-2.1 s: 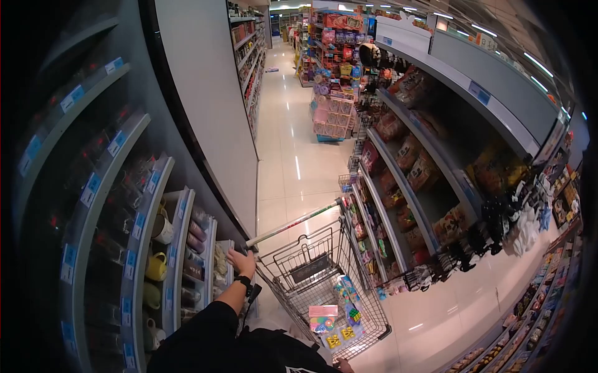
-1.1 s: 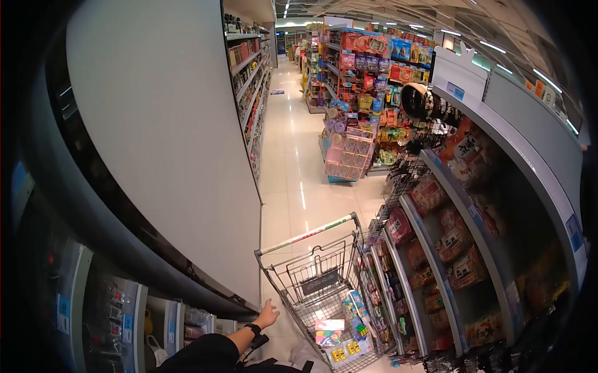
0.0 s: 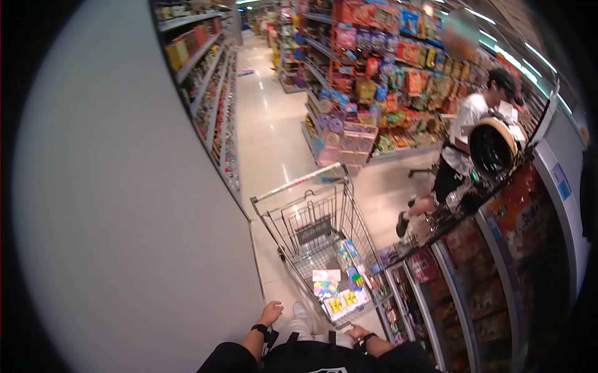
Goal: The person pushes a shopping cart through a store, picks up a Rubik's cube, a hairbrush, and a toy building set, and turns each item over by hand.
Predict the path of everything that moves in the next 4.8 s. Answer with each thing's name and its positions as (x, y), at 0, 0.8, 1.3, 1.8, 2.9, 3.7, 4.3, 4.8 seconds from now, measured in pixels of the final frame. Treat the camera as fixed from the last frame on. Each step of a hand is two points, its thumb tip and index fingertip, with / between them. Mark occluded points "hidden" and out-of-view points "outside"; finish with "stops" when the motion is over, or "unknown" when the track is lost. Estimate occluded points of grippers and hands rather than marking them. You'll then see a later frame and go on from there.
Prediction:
metal wire shopping cart: (320, 247) (308, 188) (302, 171) (285, 164) (266, 137) (261, 115) (262, 106) (262, 102)
left hand: (282, 308)/(281, 304) (281, 242)/(279, 241) (280, 201)/(280, 205) (267, 188)/(266, 190) (252, 156)/(251, 158) (249, 127)/(248, 129) (250, 119)/(249, 121) (250, 113)/(249, 115)
right hand: (344, 333)/(347, 327) (346, 245)/(356, 240) (333, 194)/(335, 195) (311, 180)/(313, 181) (287, 145)/(289, 149) (277, 119)/(280, 120) (274, 110)/(276, 111) (273, 106)/(275, 106)

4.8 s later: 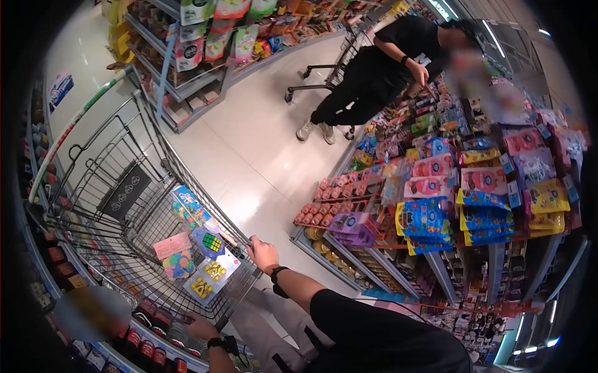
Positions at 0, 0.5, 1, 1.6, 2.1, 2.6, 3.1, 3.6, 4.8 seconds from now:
metal wire shopping cart: (154, 214) (101, 171) (72, 126) (61, 85) (59, 67) (63, 53) hidden (71, 41) hidden
left hand: (187, 311)/(188, 315) (113, 271)/(114, 274) (72, 212)/(74, 216) (44, 145)/(45, 148) (41, 110)/(40, 116) (45, 91)/(45, 94) unknown
right hand: (247, 246)/(253, 241) (181, 208)/(187, 202) (130, 145)/(137, 141) (97, 93)/(102, 89) (83, 69)/(87, 67) (83, 51)/(86, 49) (83, 44)/(88, 42) unknown

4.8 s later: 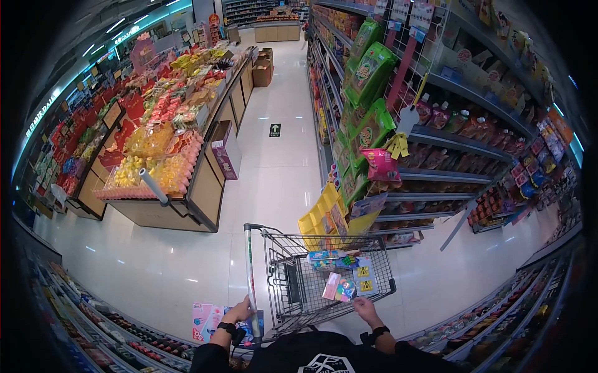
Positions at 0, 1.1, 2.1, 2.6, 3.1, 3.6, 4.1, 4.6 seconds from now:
metal wire shopping cart: (320, 278) (303, 267) (370, 295) (430, 285) (472, 268) (499, 260) (518, 247) (527, 236)
left hand: (257, 312)/(251, 295) (240, 265)/(250, 258) (301, 276)/(307, 274) (383, 270)/(384, 269) (443, 257)/(442, 258) (481, 252)/(479, 252) (505, 242)/(503, 243) (521, 232)/(520, 232)
right hand: (351, 304)/(353, 300) (248, 318)/(256, 316) (306, 350)/(314, 346) (387, 328)/(389, 328) (450, 310)/(448, 310) (489, 293)/(488, 292) (513, 276)/(512, 274) (527, 262)/(525, 261)

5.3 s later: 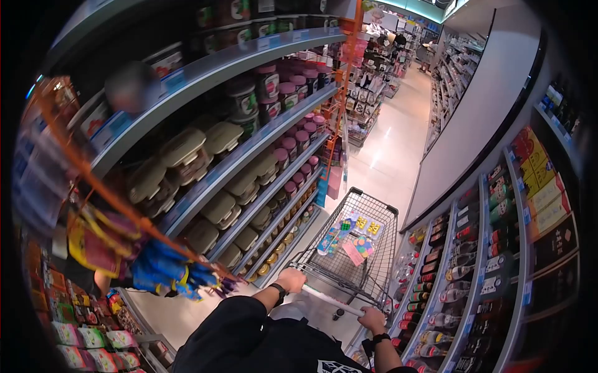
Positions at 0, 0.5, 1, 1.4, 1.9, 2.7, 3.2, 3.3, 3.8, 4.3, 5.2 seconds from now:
metal wire shopping cart: (349, 247) (384, 188) (404, 155) (405, 134) (410, 116) (415, 94) (417, 86) (417, 85) (419, 80) (420, 76) (423, 69)
left hand: (297, 288)/(299, 285) (345, 221)/(345, 221) (379, 178)/(377, 178) (388, 150)/(387, 150) (395, 126)/(394, 127) (404, 99)/(403, 100) (406, 89)/(405, 90) (406, 88)/(406, 89) (410, 81)/(410, 83) (412, 76)/(412, 77) (421, 69)/(419, 69)
right hand: (360, 319)/(360, 312) (398, 251)/(395, 247) (420, 200)/(416, 198) (424, 170)/(422, 168) (425, 144)/(423, 144) (426, 112)/(426, 113) (426, 100)/(425, 101) (426, 98)/(425, 100) (428, 91)/(427, 93) (429, 85)/(428, 86) (430, 78)/(429, 79)

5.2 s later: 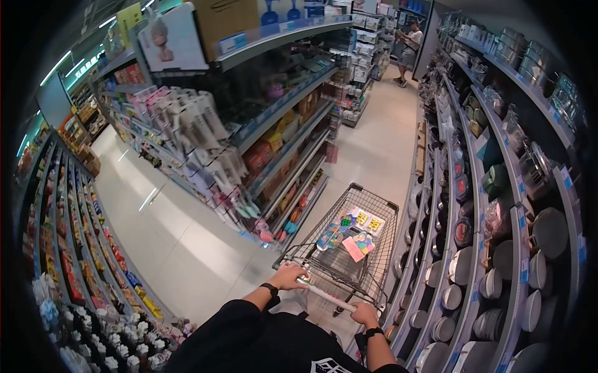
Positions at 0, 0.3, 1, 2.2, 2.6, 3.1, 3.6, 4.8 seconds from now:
metal wire shopping cart: (346, 244) (366, 196) (388, 132) (383, 85) (382, 89) (373, 95) (368, 95) (389, 94)
left hand: (309, 290)/(307, 279) (337, 234)/(331, 230) (373, 150)/(367, 150) (377, 92)/(374, 93) (376, 100)/(367, 92) (362, 97)/(360, 99) (355, 96)/(355, 96) (391, 105)/(383, 107)
right hand: (355, 314)/(352, 306) (377, 262)/(373, 255) (402, 173)/(399, 172) (376, 97)/(377, 101) (389, 103)/(386, 103) (392, 108)/(392, 111) (389, 105)/(391, 109) (408, 115)/(409, 120)

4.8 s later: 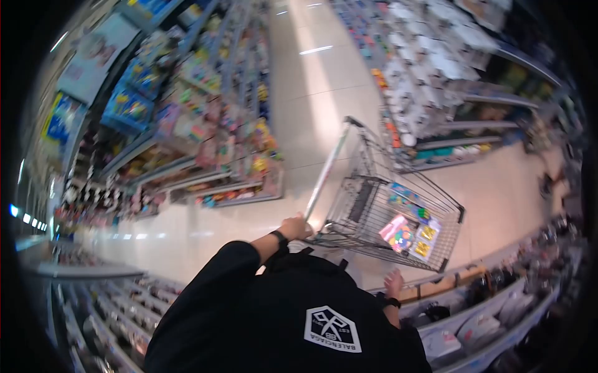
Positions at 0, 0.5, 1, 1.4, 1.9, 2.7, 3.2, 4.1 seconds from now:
metal wire shopping cart: (385, 207) (411, 215) (442, 205) (462, 198) (499, 199) (541, 190) (553, 177) (568, 169)
left hand: (312, 233)/(298, 220) (344, 250)/(327, 245) (393, 244)/(397, 240) (413, 209)/(421, 203) (462, 209)/(461, 206) (521, 189)/(519, 182) (541, 179)/(538, 174) (561, 169)/(558, 166)
right hand: (397, 267)/(394, 270) (399, 267)/(405, 263) (391, 259)/(398, 255) (429, 273)/(430, 276) (469, 271)/(469, 272) (523, 238)/(522, 235) (545, 217)/(543, 219) (567, 195)/(563, 200)

